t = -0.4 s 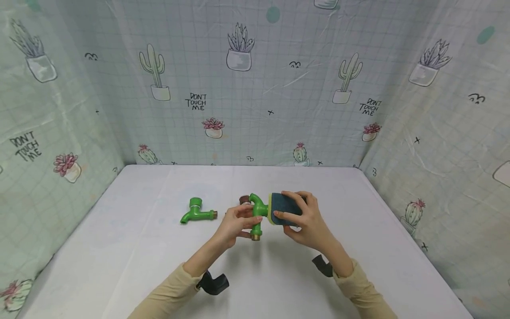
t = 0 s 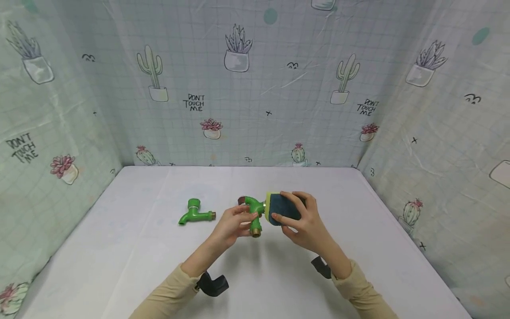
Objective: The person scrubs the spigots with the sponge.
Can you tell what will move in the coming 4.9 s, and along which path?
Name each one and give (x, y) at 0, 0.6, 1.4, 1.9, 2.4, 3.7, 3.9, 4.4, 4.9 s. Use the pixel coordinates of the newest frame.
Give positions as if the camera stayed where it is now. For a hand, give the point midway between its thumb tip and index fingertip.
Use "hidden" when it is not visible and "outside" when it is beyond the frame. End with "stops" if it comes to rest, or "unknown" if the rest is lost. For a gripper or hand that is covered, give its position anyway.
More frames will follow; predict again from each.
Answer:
green spigot: (256, 212) (264, 215) (263, 227) (264, 222) (253, 199) (253, 213) stops
yellow and dark green sponge: (282, 209) (290, 207) (285, 214) (292, 213) (293, 216) (286, 214) (282, 216) stops
left hand: (254, 212) (260, 216) (267, 226) (261, 221) (246, 204) (245, 202) (244, 201) (248, 204) (251, 209)
right hand: (276, 222) (283, 221) (278, 228) (284, 226) (286, 228) (279, 227) (275, 228) stops

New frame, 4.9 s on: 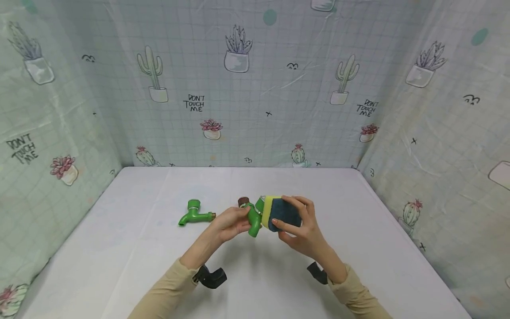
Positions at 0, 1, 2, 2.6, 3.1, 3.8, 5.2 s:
green spigot: (254, 217) (255, 207) (249, 210) (247, 224) (245, 231) (245, 239) (243, 241)
yellow and dark green sponge: (281, 214) (268, 228) (301, 214) (307, 217) (307, 218) (303, 221) hidden
left hand: (251, 210) (256, 209) (238, 197) (230, 220) (236, 230) (227, 233) unknown
right hand: (274, 226) (264, 241) (293, 226) (300, 227) (299, 229) (295, 232) unknown

